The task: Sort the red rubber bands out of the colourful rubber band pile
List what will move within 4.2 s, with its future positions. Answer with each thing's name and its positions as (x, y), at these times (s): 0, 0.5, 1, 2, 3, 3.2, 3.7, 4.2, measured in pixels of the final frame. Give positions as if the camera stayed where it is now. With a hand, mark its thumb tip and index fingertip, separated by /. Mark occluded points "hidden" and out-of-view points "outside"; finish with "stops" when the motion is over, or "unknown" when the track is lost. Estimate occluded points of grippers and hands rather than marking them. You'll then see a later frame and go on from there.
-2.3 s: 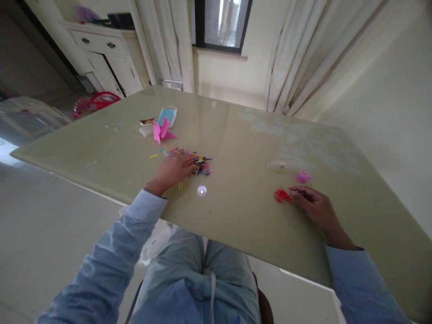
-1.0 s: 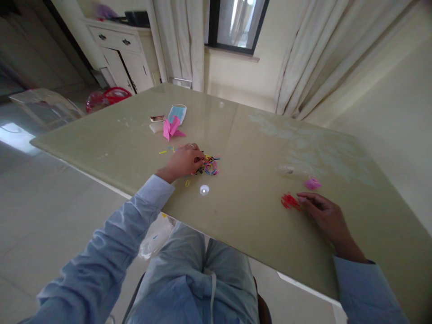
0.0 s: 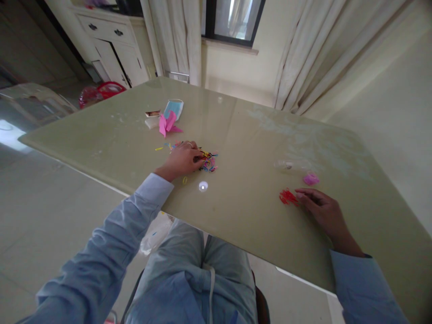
red rubber band: hidden hidden hidden (201, 157) (217, 164) (232, 173) (278, 191) hidden
left hand: (205, 160)/(203, 158) (203, 158)/(201, 158) (203, 160)/(202, 160) (204, 158)/(202, 160) (219, 168)/(215, 167) (232, 177)/(229, 174) (271, 191)/(274, 191) (277, 190)/(278, 189)

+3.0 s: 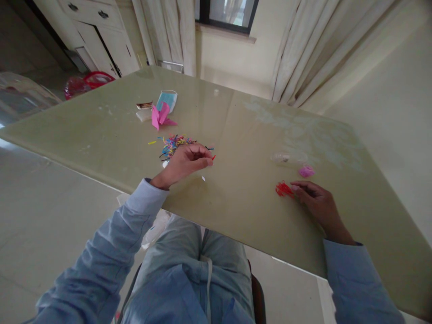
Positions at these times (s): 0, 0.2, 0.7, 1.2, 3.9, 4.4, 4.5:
red rubber band: (213, 157) (228, 166) (274, 184) hidden hidden hidden hidden
left hand: (215, 162)/(211, 161) (229, 170)/(226, 167) (268, 184)/(270, 184) (274, 182)/(274, 181) unknown
right hand: (293, 187)/(290, 186) (292, 187)/(290, 186) (294, 187)/(290, 185) (295, 187)/(291, 185) (203, 154)/(203, 156) (208, 149)/(210, 152) (209, 147)/(210, 151)

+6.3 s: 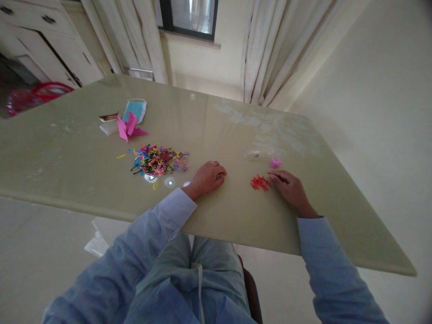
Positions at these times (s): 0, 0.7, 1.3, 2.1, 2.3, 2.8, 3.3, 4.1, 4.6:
red rubber band: hidden hidden hidden hidden (164, 169) (171, 165) (216, 175) (258, 179) hidden
left hand: (222, 176)/(225, 176) (188, 178)/(189, 180) (153, 176)/(153, 179) (161, 173)/(162, 174) (161, 171)/(162, 173) (172, 161)/(170, 169) (217, 170)/(213, 175) (256, 179)/(257, 181) (230, 172)/(232, 173)
right hand: (271, 176)/(267, 175) (279, 170)/(272, 172) stops

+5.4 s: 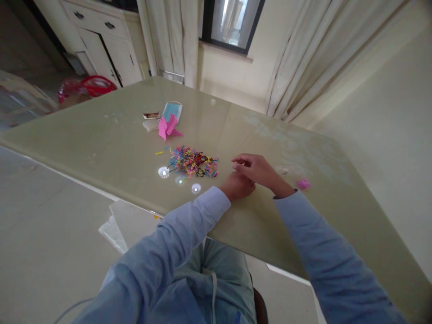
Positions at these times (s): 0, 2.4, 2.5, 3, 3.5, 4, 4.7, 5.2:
red rubber band: hidden (233, 171) (243, 175) (284, 183) (290, 194) hidden hidden hidden
right hand: (234, 165)/(231, 163) (236, 173)/(233, 172) (246, 177)/(244, 175) (287, 185)/(284, 183) (295, 195)/(289, 192) (301, 192)/(295, 194) (302, 191)/(306, 204) (303, 190)/(304, 202)

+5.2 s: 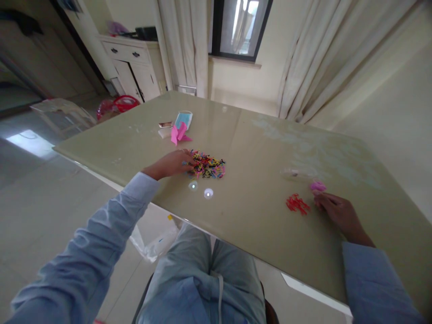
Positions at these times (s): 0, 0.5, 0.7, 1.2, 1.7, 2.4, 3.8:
red rubber band: hidden hidden hidden (193, 155) (208, 162) (298, 200) hidden
left hand: (194, 168)/(195, 169) (194, 166)/(193, 170) (194, 167)/(192, 168) (194, 158)/(193, 160) (207, 160)/(206, 162) (296, 202)/(297, 205) (261, 179)/(260, 180)
right hand: (315, 193)/(319, 206) (315, 193)/(317, 205) (314, 193)/(317, 206) (313, 193)/(317, 206) (313, 193)/(317, 206) (313, 192)/(316, 207) (261, 168)/(261, 171)

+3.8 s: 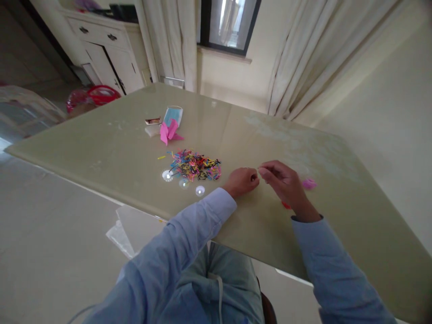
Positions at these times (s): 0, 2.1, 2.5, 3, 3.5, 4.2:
red rubber band: hidden (237, 174) (255, 185) (302, 196) hidden hidden
left hand: (257, 178)/(255, 179) (251, 177)/(250, 178) (254, 175)/(251, 177) (254, 177)/(252, 179) (246, 186)/(245, 185) (201, 163)/(199, 163)
right hand: (261, 170)/(259, 172) (243, 178)/(240, 182) (261, 187)/(256, 188) (307, 200)/(305, 199) (305, 201)/(301, 200) (304, 201)/(301, 200)

